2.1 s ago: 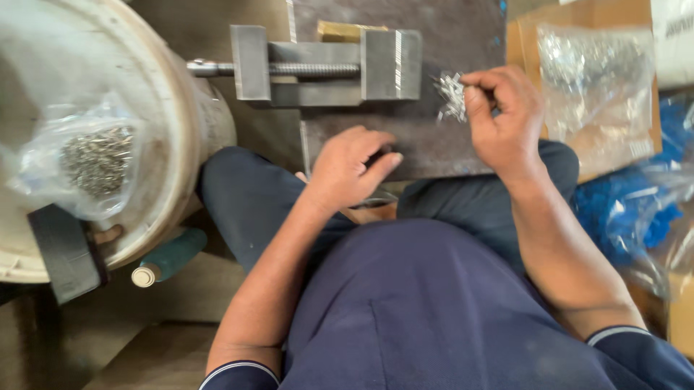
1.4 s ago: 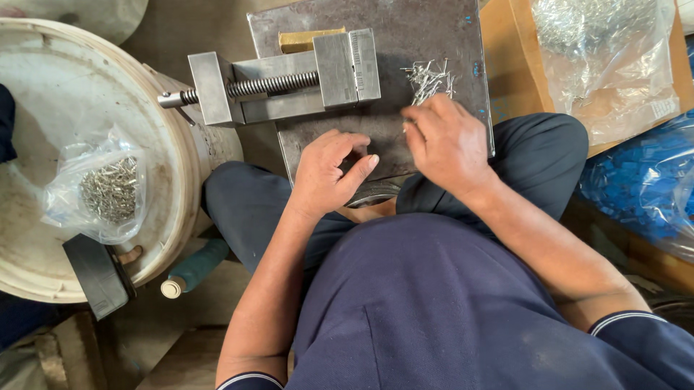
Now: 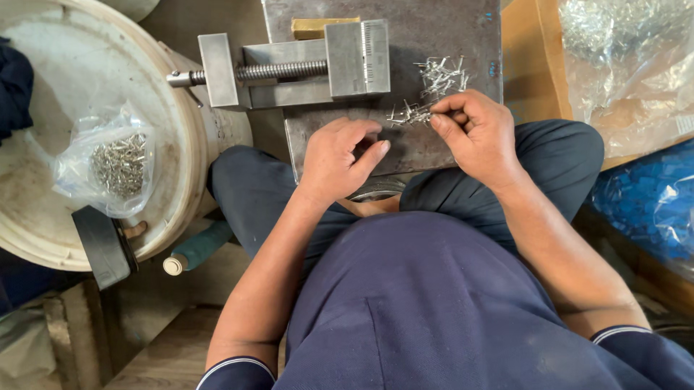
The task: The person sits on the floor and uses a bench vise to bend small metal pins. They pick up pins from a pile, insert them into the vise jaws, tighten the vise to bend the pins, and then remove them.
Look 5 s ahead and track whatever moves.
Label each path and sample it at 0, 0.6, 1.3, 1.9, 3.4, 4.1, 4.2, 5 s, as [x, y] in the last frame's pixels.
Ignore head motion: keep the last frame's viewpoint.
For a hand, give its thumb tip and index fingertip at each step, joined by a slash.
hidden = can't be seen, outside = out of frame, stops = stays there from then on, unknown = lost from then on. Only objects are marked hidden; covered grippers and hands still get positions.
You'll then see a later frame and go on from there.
small silver metal pin: [425, 115] [389, 138] [376, 79] [375, 78] hidden hidden hidden hidden
small silver metal pin: hidden hidden hidden hidden [425, 116] [392, 99] [386, 86] [382, 71]
right hand: [435, 119]/[440, 111] [395, 141]/[398, 125] [383, 78]/[389, 72] [383, 78]/[385, 74] [429, 122]/[435, 113] [400, 99]/[406, 94] [398, 87]/[402, 82] [394, 75]/[391, 69]

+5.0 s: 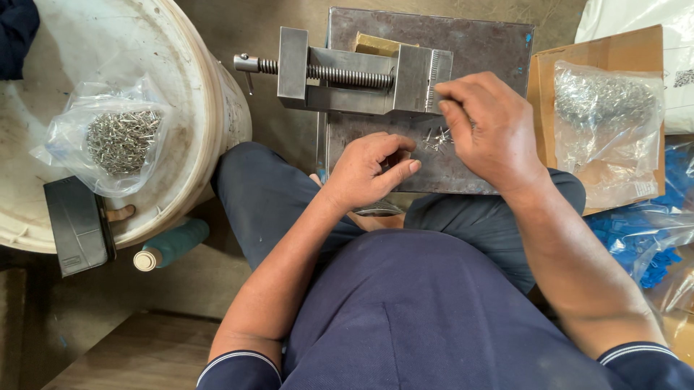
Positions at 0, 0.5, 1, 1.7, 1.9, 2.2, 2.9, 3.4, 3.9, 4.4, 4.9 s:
small silver metal pin: hidden hidden [460, 144] [424, 159] [424, 159] [417, 163] [431, 103] [431, 100] [445, 100] hidden hidden
left hand: [415, 168]/[411, 150] [416, 164]/[409, 150] [421, 166]/[414, 152] [424, 163]/[422, 146] [421, 163]/[414, 162] [416, 167]/[410, 168] [416, 172]/[411, 155] [416, 172]/[412, 156] [416, 170]/[410, 153] [420, 168]/[414, 154] [425, 169]/[418, 154]
right hand: [446, 103]/[445, 96] [479, 148]/[480, 140] [466, 146]/[471, 146] [437, 154]/[434, 158] [433, 155]/[429, 154] [424, 167]/[425, 161] [440, 102]/[445, 99] [437, 102]/[439, 95] [451, 104]/[452, 98] [475, 154]/[478, 143] [470, 148]/[475, 147]

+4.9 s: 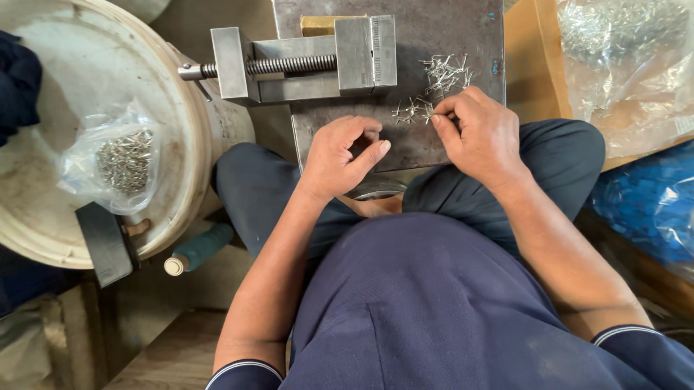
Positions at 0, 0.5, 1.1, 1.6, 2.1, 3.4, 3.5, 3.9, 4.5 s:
small silver metal pin: hidden hidden hidden [420, 131] [417, 127] [380, 119] [379, 112] [365, 90] [400, 86]
left hand: [386, 146]/[377, 132] [392, 148]/[381, 132] [399, 140]/[389, 130] [388, 145]/[380, 132] [389, 145]/[381, 129] [375, 128]/[380, 119] [376, 127]/[378, 114] [378, 130]/[379, 110] [376, 130]/[371, 101]
right hand: [436, 117]/[442, 114] [439, 120]/[442, 116] [452, 114]/[452, 108] [426, 125]/[429, 118] [421, 120]/[427, 118] [389, 120]/[395, 114] [386, 110]/[392, 103] [374, 87]/[377, 84] [402, 90]/[404, 79]

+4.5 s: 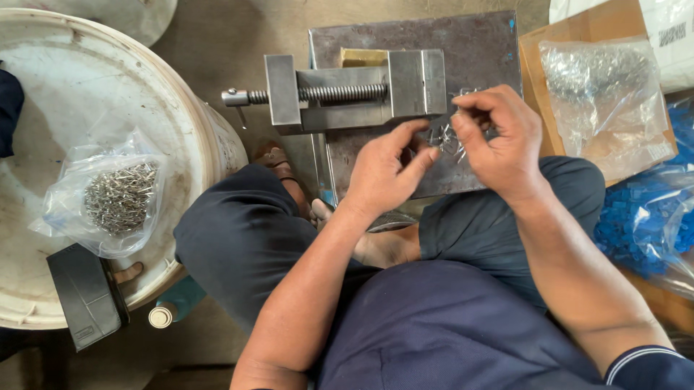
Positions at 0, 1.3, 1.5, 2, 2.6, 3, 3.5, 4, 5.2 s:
small silver metal pin: hidden [447, 158] [443, 156] [436, 152] [429, 112] [431, 107] [433, 105] [453, 105] hidden
left hand: [434, 150]/[426, 123] [440, 163]/[441, 153] [442, 163]/[443, 157] [426, 151]/[432, 162] [431, 150]/[431, 141] [436, 154]/[434, 146] [437, 155]/[436, 146] [431, 154]/[430, 135] [445, 168]/[441, 154]
right hand: [456, 114]/[459, 103] [455, 157]/[458, 154] [456, 148]/[456, 147] [440, 155]/[444, 147] [433, 113]/[440, 107] [439, 106]/[445, 101] [438, 106]/[445, 100] [455, 114]/[460, 107] [461, 146]/[469, 146]

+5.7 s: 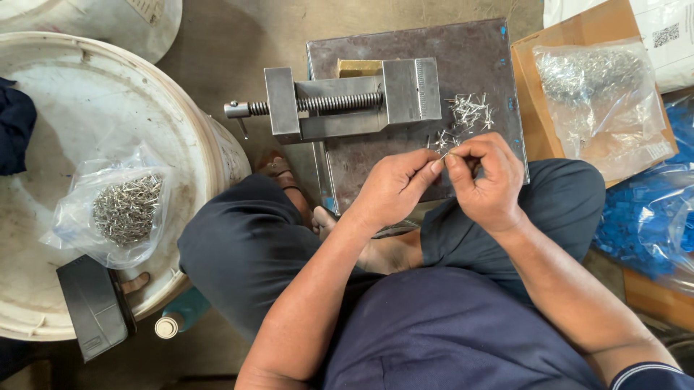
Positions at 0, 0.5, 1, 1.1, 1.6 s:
small silver metal pin: [444, 156] [436, 141] [428, 116] [428, 115] [458, 116]
left hand: [441, 168]/[442, 165] [435, 155]/[436, 141] [437, 159]/[432, 130] [438, 160]/[432, 129] [428, 154]/[425, 144]
right hand: [450, 152]/[459, 151] [448, 135]/[451, 131] [436, 114]/[440, 110] [434, 114]/[439, 109] [460, 124]/[464, 118]

